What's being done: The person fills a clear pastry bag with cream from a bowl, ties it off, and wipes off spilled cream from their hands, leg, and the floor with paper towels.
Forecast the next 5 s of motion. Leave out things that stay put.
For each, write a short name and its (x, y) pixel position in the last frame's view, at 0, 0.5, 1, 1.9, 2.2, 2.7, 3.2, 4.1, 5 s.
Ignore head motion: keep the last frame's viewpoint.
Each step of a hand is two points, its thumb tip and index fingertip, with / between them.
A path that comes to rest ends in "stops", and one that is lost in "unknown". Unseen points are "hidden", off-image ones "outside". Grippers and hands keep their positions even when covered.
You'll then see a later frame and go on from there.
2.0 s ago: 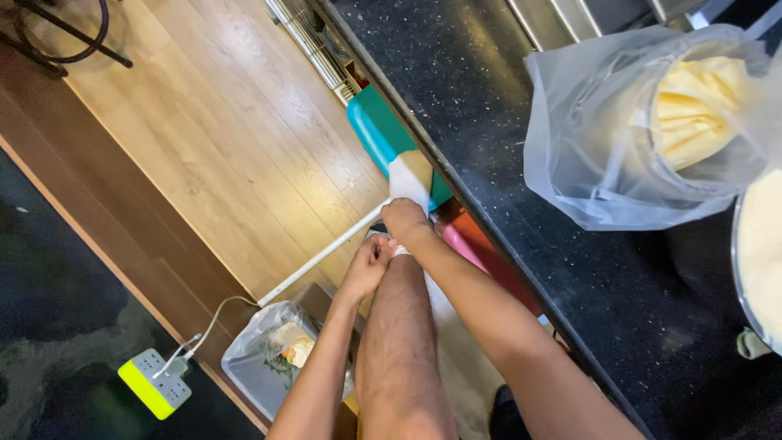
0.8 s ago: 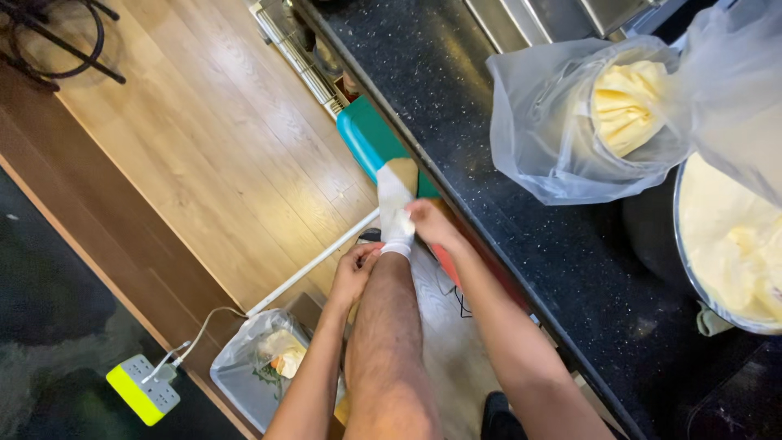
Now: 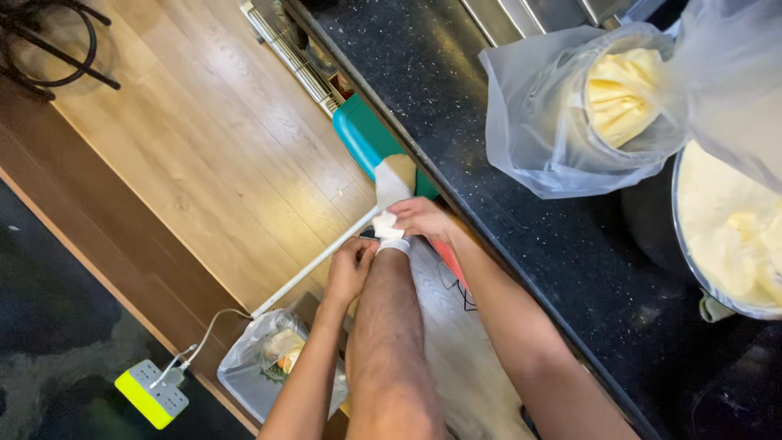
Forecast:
small crumpled white paper towel: (387, 226) (440, 336) (453, 339) (333, 192) (336, 182) (344, 214) (297, 269) hidden hidden
left hand: (376, 246)/(379, 246) (394, 158)/(398, 163) (312, 341)/(313, 342) (290, 230)/(294, 229) (268, 234)/(278, 235) (287, 251)/(299, 251) (261, 303)/(275, 297) (112, 333)/(160, 310) (321, 309)/(345, 325)
right hand: (391, 227)/(389, 210) (442, 335)/(446, 324) (462, 337)/(457, 329) (340, 190)/(336, 186) (342, 189)/(336, 185) (351, 213)/(341, 209) (302, 263)/(301, 260) (323, 328)/(313, 327) (516, 381)/(487, 364)

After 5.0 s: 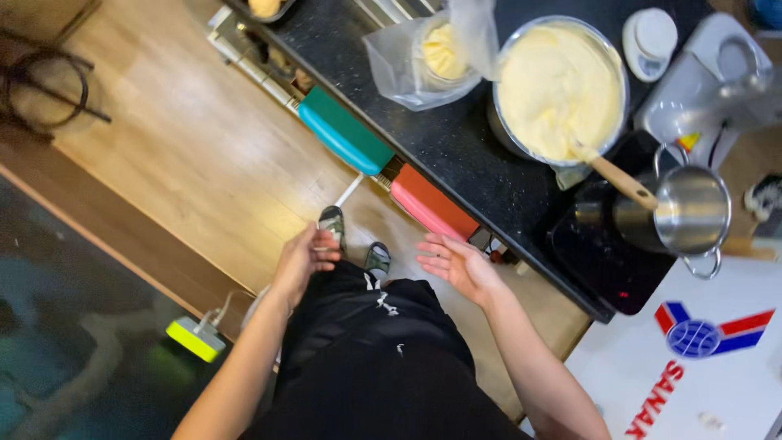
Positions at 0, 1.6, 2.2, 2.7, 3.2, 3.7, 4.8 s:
white paper towel: hidden hidden outside (562, 328) (499, 294) (484, 287) (541, 296)
left hand: (313, 223)/(332, 236) (496, 302)/(488, 304) (493, 309)/(484, 317) (483, 301)/(474, 302) (465, 282)/(465, 281) (471, 264)/(466, 267) (503, 283)/(516, 263)
right hand: (442, 237)/(426, 237) outside outside (552, 358)/(550, 333) (505, 297)/(488, 327) (495, 293)/(475, 309) (561, 301)/(547, 289)

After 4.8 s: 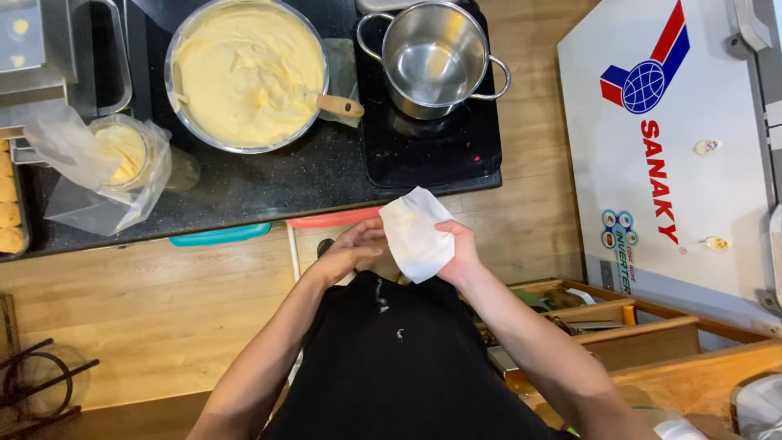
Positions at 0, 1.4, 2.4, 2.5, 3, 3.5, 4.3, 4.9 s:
white paper towel: (417, 233) (359, 266) (406, 260) (416, 255) (366, 282) (360, 296) (397, 263) (393, 247)
left hand: (381, 253)/(383, 223) (358, 269)/(361, 268) (366, 241)/(358, 245) (367, 245)/(360, 248) (359, 252)/(358, 253) (360, 246)/(360, 251) (351, 241)/(350, 246) (358, 242)/(359, 249)
right hand: (430, 225)/(422, 221) (369, 287)/(373, 282) (417, 243)/(405, 244) (420, 238)/(410, 239) (365, 269)/(356, 264) (370, 299)/(360, 298) (403, 262)/(400, 266) (402, 254)/(392, 253)

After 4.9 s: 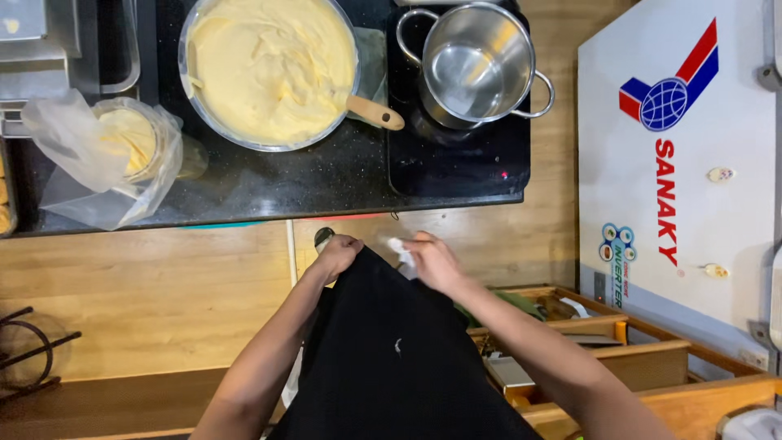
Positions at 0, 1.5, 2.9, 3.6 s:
white paper towel: (402, 254) (362, 272) (393, 308) hidden
left hand: (364, 245)/(364, 250) (353, 239)/(351, 242) (359, 292)/(355, 289) (353, 257)/(356, 262)
right hand: (411, 262)/(401, 260) (376, 271)/(362, 279) (402, 300)/(390, 301) (369, 271)/(366, 274)

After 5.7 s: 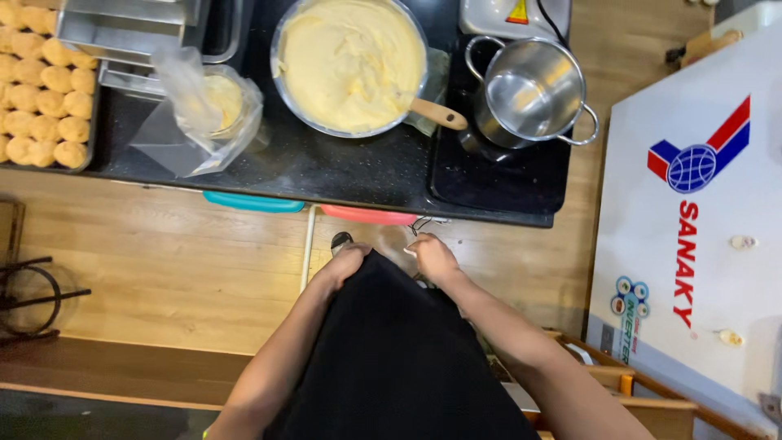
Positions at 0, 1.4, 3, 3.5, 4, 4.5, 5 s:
white paper towel: hidden hidden outside outside (441, 271) (325, 283) (314, 272)
left hand: (366, 279)/(379, 246) (353, 396)/(356, 399) unknown
right hand: (410, 251)/(408, 256) (327, 364)/(323, 353) outside outside (447, 284)/(437, 276) (322, 268)/(324, 266) (305, 263)/(311, 258)

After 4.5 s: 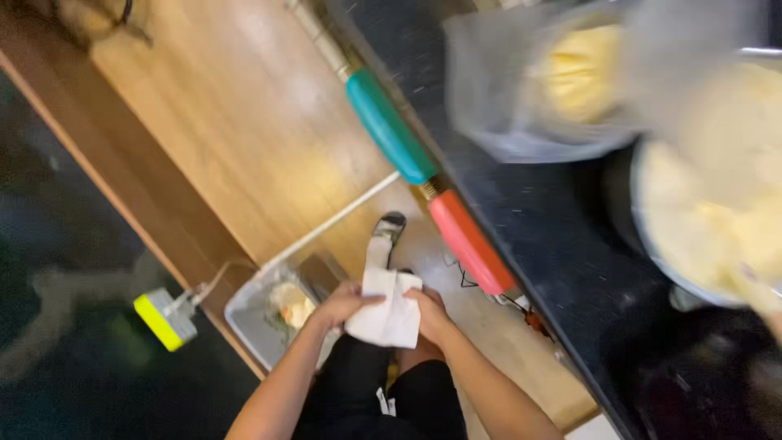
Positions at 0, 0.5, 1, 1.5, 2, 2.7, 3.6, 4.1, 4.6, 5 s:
white paper towel: (386, 308) (367, 257) (344, 222) (351, 212) (361, 213) (349, 228) (357, 231) (358, 227) (358, 223) (346, 237)
left hand: (389, 301)/(384, 295) (356, 252)/(349, 249) (327, 223)/(329, 212) (355, 217)/(351, 208) (350, 221)/(351, 216) (343, 239)/(341, 232) (352, 239)/(355, 237) (352, 226)/(359, 229) (355, 220)/(354, 217) (345, 233)/(342, 233)
right hand: (398, 293)/(398, 289) (368, 243)/(376, 242) (350, 214)/(359, 213) (341, 205)/(349, 204) (362, 189)/(367, 192) (383, 222)/(385, 224) (394, 230)/(394, 232) (390, 230)/(391, 233) (389, 234)/(393, 239) (389, 236)/(391, 240)

